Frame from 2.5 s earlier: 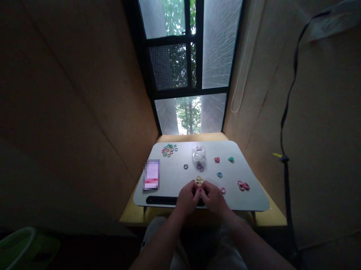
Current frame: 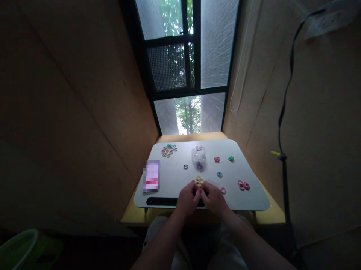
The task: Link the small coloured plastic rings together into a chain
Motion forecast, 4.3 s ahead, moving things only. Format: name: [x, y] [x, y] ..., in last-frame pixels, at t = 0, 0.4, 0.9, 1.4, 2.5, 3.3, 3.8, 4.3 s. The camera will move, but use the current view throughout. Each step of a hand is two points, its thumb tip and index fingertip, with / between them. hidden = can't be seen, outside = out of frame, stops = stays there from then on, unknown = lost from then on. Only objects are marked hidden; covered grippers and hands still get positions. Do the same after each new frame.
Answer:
left hand: [199, 190]/[198, 193] [199, 191]/[198, 193] [199, 191]/[198, 193] [198, 191]/[198, 193] [197, 187]/[196, 190] [196, 185]/[196, 185] [196, 188]/[199, 187] [198, 188]/[200, 188]

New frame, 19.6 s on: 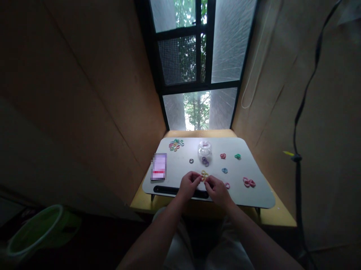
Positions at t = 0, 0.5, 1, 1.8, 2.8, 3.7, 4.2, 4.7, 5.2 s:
red plastic ring: [201, 178] [200, 176] [204, 179] [220, 153] [223, 156] stops
linked yellow and pale pink rings: hidden hidden hidden hidden hidden hidden hidden [189, 163] [203, 177]
left hand: [203, 177]/[201, 177] [203, 175]/[200, 176] [207, 179]/[203, 180] [222, 153]/[220, 152] [177, 136]/[177, 139] [176, 150]/[176, 152] [177, 148]/[176, 151] [189, 163]/[190, 163] [201, 179]/[201, 180]

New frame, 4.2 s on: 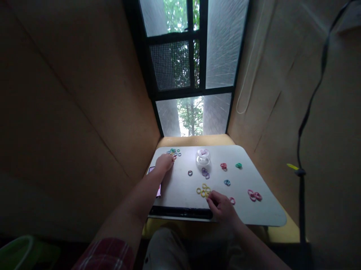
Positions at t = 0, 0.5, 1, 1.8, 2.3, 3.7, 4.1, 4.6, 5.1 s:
linked yellow and pale pink rings: hidden [189, 178] [205, 196] [206, 199] stops
left hand: [173, 160]/[172, 163] [188, 178]/[189, 179] [203, 197]/[203, 199] [205, 204]/[205, 202] [204, 204]/[204, 201] stops
right hand: [208, 199]/[211, 204] [208, 198]/[208, 197] [208, 199]/[205, 201] [208, 200]/[209, 204] stops

